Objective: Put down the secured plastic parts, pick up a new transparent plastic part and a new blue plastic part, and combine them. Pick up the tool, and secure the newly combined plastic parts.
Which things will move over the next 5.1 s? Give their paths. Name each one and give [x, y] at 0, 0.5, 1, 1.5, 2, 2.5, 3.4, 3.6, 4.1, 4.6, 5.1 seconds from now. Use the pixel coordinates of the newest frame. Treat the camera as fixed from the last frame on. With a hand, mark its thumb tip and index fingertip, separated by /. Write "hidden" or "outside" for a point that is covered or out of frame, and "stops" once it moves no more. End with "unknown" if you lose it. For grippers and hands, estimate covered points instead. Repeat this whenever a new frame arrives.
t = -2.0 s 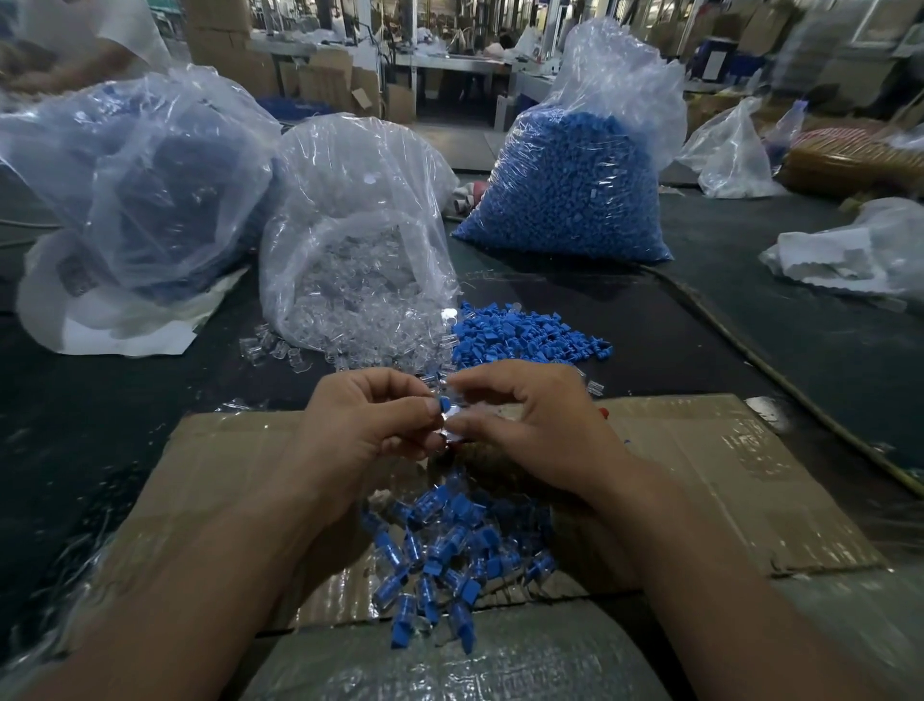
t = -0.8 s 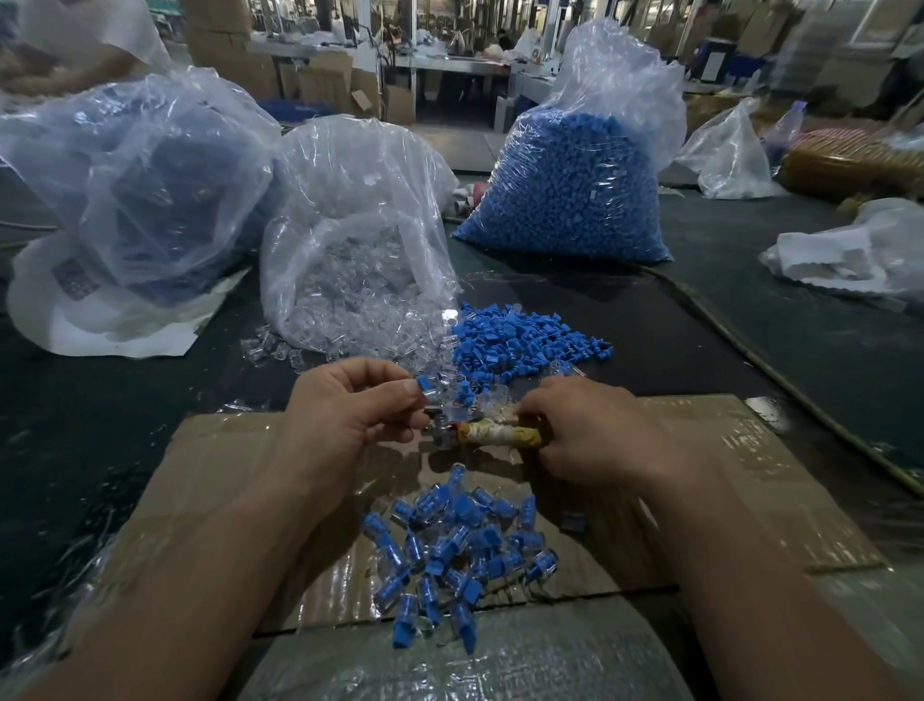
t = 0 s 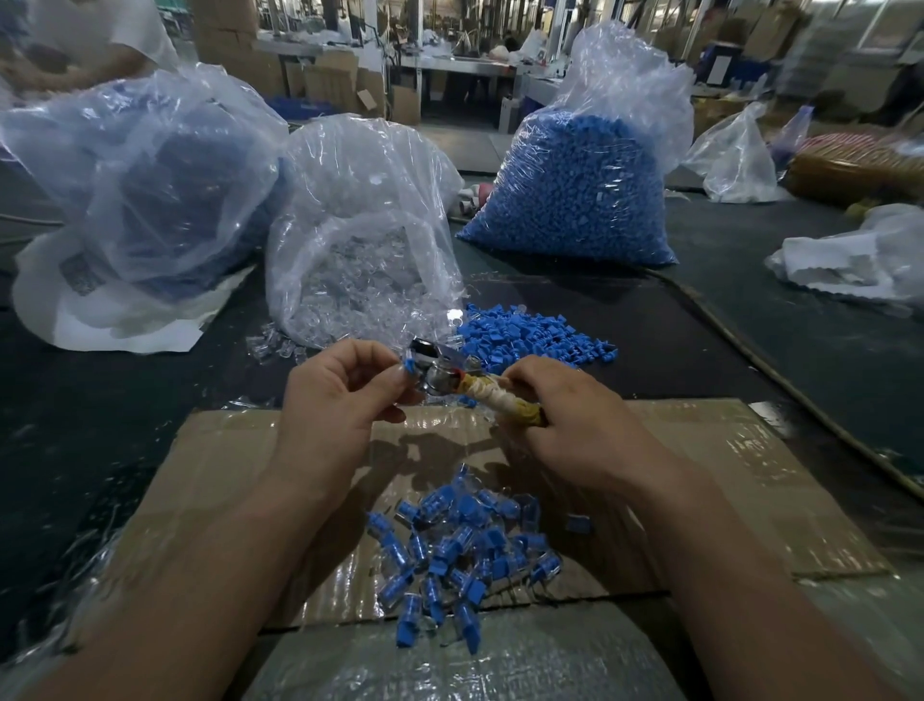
pliers with yellow taped handle: [476, 386] [470, 391] [471, 389] [492, 437] [481, 440] stops
blue and clear plastic assembly: [411, 366] [404, 369] [401, 362] [479, 463] [495, 470] stops
small blue plastic part: hidden hidden hidden hidden hidden hidden hidden [519, 390] [530, 359] [453, 387] [454, 392]
small clear plastic part: hidden hidden hidden hidden hidden hidden [428, 385] [428, 381] [431, 388] [440, 392] [445, 398]
left hand: [405, 374]/[406, 369] [401, 376]/[405, 375] [396, 367]/[397, 366] [475, 465]/[479, 450] [398, 389]/[412, 384] [390, 396]/[399, 368] [422, 380]/[439, 376] [420, 380]/[434, 372] [426, 393]/[431, 391] [438, 400]/[438, 390] [449, 402]/[447, 398]
right hand: [495, 418]/[494, 392] [494, 419]/[488, 401] [497, 419]/[483, 394] [491, 451]/[492, 423] [487, 479]/[486, 404] [500, 477]/[488, 394] [518, 378]/[516, 364] [519, 376]/[513, 379] [526, 351]/[522, 351] [459, 385]/[460, 387] [437, 399]/[452, 387]

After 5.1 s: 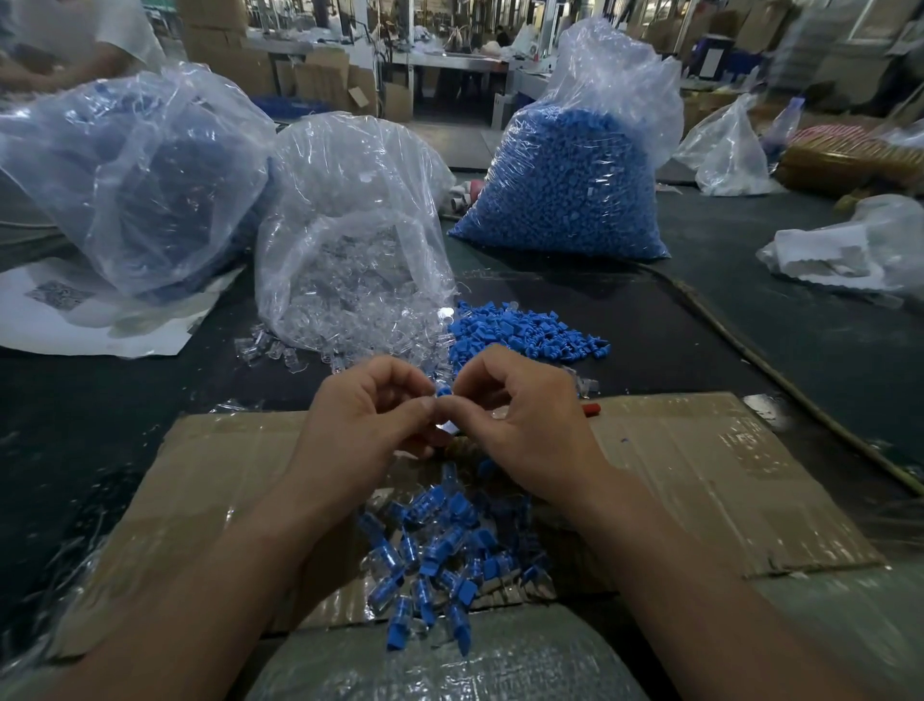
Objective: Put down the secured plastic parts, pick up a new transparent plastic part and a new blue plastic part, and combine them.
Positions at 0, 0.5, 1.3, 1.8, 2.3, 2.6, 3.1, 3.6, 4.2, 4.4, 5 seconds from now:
pliers with yellow taped handle: [459, 441] [459, 441] [459, 441] [459, 441] [473, 444] [473, 444] [473, 427] [468, 370] [455, 384] stops
small blue plastic part: [443, 392] [441, 406] [452, 404] [448, 412] [424, 386] [426, 385] [418, 381] [397, 361] [393, 363] stops
small clear plastic part: [435, 397] [435, 405] [440, 403] [441, 410] [428, 396] [429, 396] [425, 391] [405, 370] stops
left hand: [439, 401]/[436, 398] [435, 415]/[432, 406] [435, 413]/[444, 408] [444, 422]/[451, 411] [420, 397]/[417, 386] [418, 397]/[419, 388] [410, 393]/[411, 384] [389, 370]/[393, 365] stops
right hand: [426, 399]/[441, 386] [434, 424]/[424, 379] [452, 410]/[439, 371] [442, 427]/[431, 392] [514, 483]/[495, 403] [510, 488]/[493, 410] [506, 445]/[501, 430] [488, 397]/[491, 379] [471, 413]/[473, 389] [470, 416]/[477, 395] [470, 422]/[473, 405]

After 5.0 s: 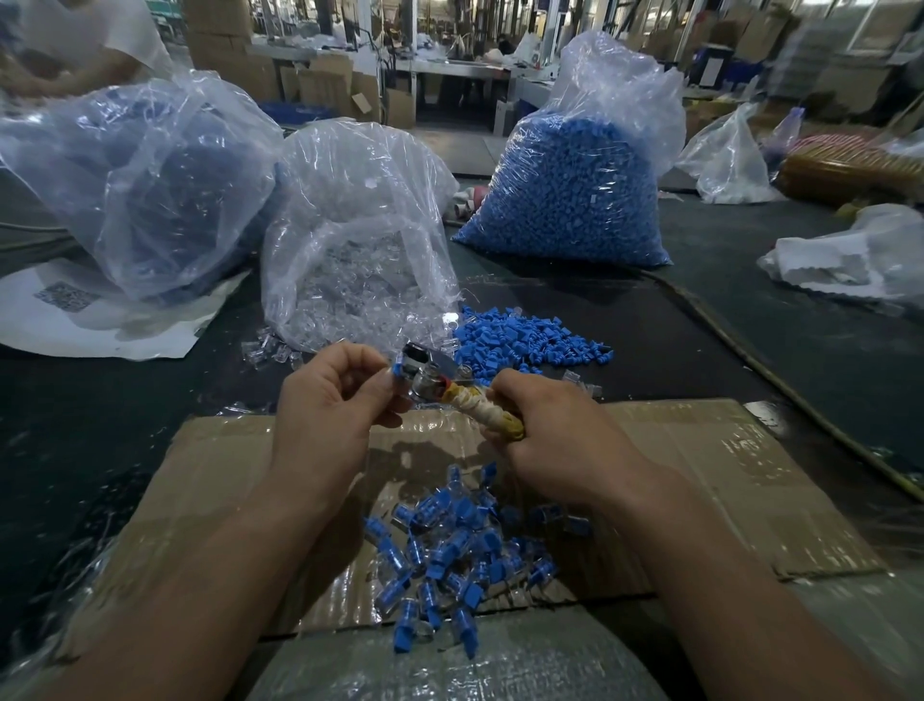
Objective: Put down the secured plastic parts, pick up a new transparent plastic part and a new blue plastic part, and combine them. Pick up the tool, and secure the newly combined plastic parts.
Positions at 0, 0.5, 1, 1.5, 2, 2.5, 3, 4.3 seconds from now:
pliers with yellow taped handle: [462, 395] [461, 393] [489, 436] [478, 442] stops
small blue plastic part: [397, 370] [396, 368] [458, 433] [486, 469] hidden hidden hidden hidden
small clear plastic part: [407, 374] [407, 373] [456, 418] hidden hidden hidden hidden hidden
left hand: [397, 375]/[398, 374] [395, 374]/[398, 375] [448, 433]/[461, 430] [436, 410]/[439, 415] [373, 377]/[343, 325] [395, 390]/[403, 366] [402, 391]/[407, 357] [419, 399]/[427, 384]
right hand: [476, 426]/[480, 409] [479, 421]/[476, 404] [491, 459]/[492, 428] [484, 483]/[483, 403] [480, 462]/[487, 404] [476, 460]/[487, 404] [513, 381]/[512, 384] [534, 340]/[524, 324]

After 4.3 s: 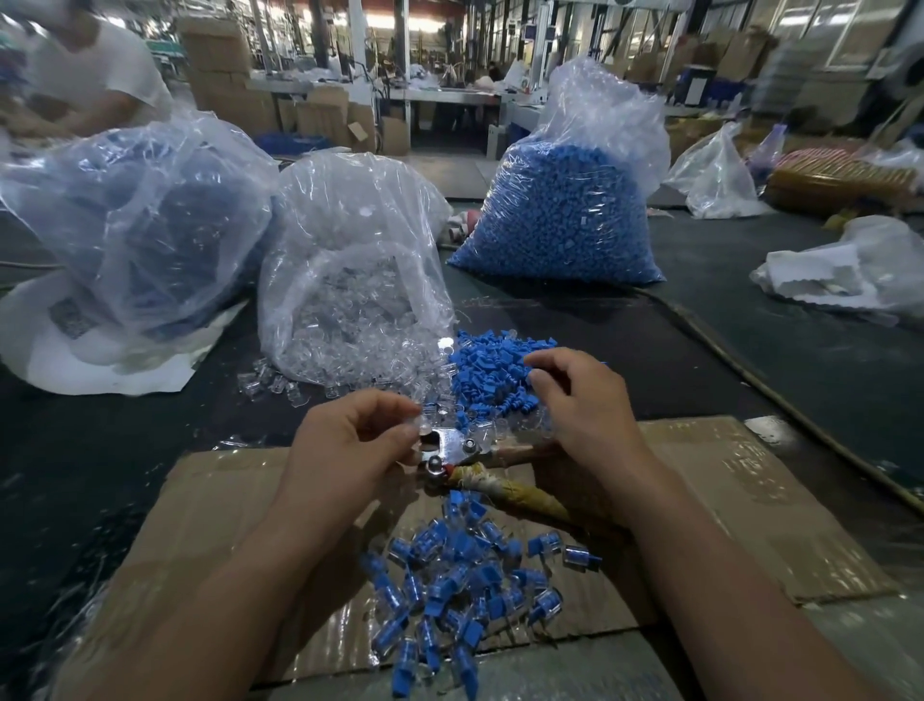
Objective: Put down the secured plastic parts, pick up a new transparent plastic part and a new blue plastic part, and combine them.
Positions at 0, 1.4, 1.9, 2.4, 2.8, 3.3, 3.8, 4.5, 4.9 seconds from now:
pliers with yellow taped handle: [482, 473] [482, 473] [482, 473] [482, 473] [475, 478] [477, 460] [484, 401] [468, 433] [469, 438]
small blue plastic part: [527, 366] [438, 437] [446, 438] [432, 427] [418, 417] [417, 422] [408, 408] stops
small clear plastic part: [419, 421] [433, 435] [440, 434] [434, 436] [424, 427] [424, 432] [416, 418] stops
left hand: [414, 429]/[422, 414] [435, 449]/[432, 438] [446, 447]/[447, 439] [428, 433]/[431, 430] [412, 428]/[411, 423] [413, 429]/[413, 426] [404, 420]/[405, 414] stops
right hand: [528, 364]/[518, 349] [435, 454]/[418, 420] [444, 430]/[427, 409] [494, 409]/[485, 388] [501, 515]/[490, 437] [510, 464]/[507, 456] [499, 430]/[511, 416] [472, 454]/[483, 435] [472, 457]/[485, 445]

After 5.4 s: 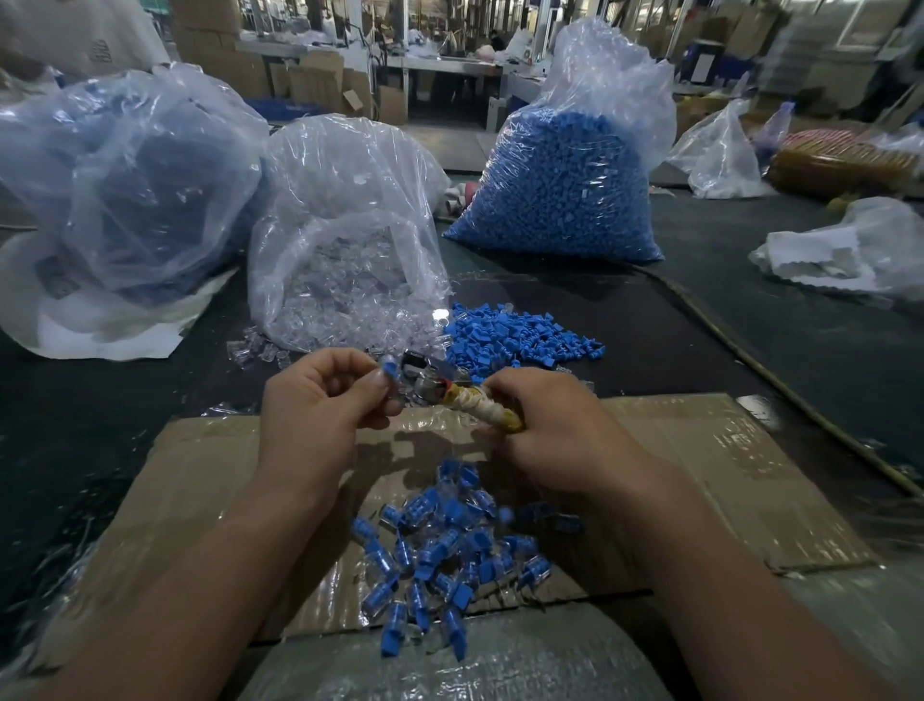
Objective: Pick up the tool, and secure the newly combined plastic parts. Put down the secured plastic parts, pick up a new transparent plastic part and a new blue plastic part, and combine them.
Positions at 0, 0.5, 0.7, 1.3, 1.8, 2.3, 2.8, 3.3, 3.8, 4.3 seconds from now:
pliers with yellow taped handle: [462, 397] [480, 439] [483, 445] [473, 450] stops
small blue plastic part: [390, 370] [468, 483] hidden hidden hidden hidden hidden hidden hidden hidden
small blue plastic part: hidden hidden hidden hidden hidden [512, 384] [510, 369] [466, 386] [449, 402] [447, 408]
small clear plastic part: hidden hidden hidden hidden [403, 384] [404, 390] [413, 392] [421, 395] [426, 398] [435, 408]
left hand: [384, 377]/[387, 372] [461, 489]/[465, 470] [452, 452]/[458, 452] [399, 399]/[398, 375] [391, 384]/[409, 360] [406, 396]/[407, 383] [411, 404]/[410, 393] [418, 405]/[418, 396] [422, 405]/[420, 396] [433, 415]/[440, 404]
right hand: [474, 425]/[475, 406] [476, 473]/[481, 426] [479, 490]/[478, 426] [488, 415]/[492, 403] [531, 359]/[531, 336] [506, 380]/[510, 371] [502, 366]/[501, 358] [458, 396]/[456, 374] [431, 409]/[426, 382] [433, 424]/[445, 402]

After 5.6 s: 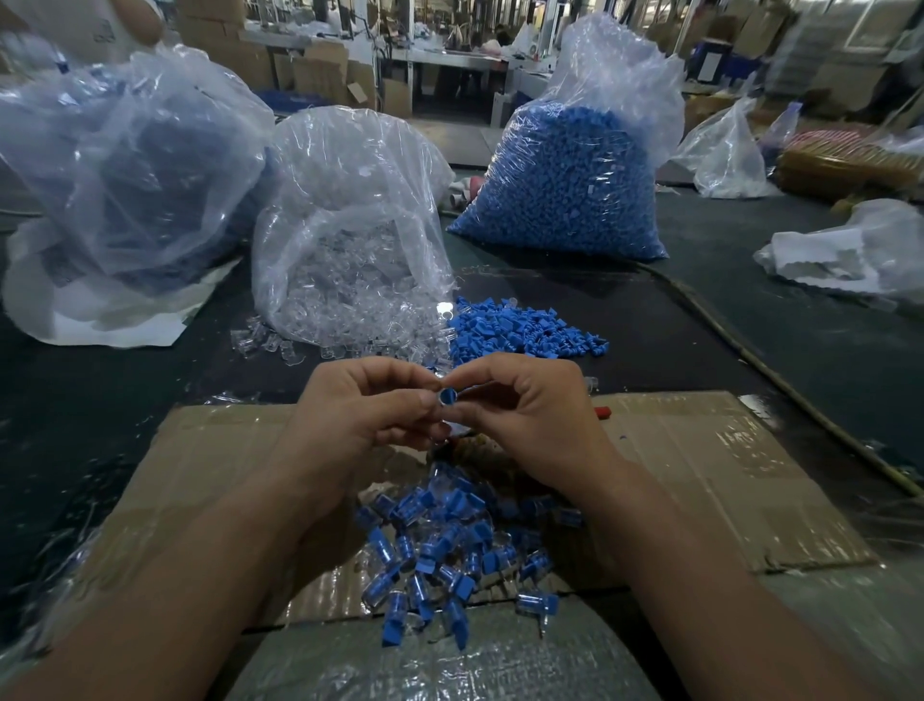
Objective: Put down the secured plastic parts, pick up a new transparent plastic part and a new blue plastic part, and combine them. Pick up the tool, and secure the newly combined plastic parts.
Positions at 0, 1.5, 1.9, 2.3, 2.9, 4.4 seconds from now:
pliers with yellow taped handle: [465, 439] [472, 441] [476, 419] [485, 367] [468, 384] [464, 395]
small blue plastic part: [448, 395] [422, 376] [411, 372] [399, 355] [404, 358] [382, 344]
small clear plastic part: [442, 393] [426, 388] [418, 383] [406, 367] [413, 366] [389, 355]
left hand: [438, 408]/[449, 397] [411, 382]/[416, 378] [403, 376]/[407, 370] [394, 361]/[396, 356] [399, 364]/[401, 359] [378, 349]/[383, 347]
right hand: [441, 410]/[437, 375] [498, 463]/[502, 429] [502, 430]/[501, 415] [491, 397]/[511, 383] [462, 417]/[487, 394] [465, 421]/[467, 395]

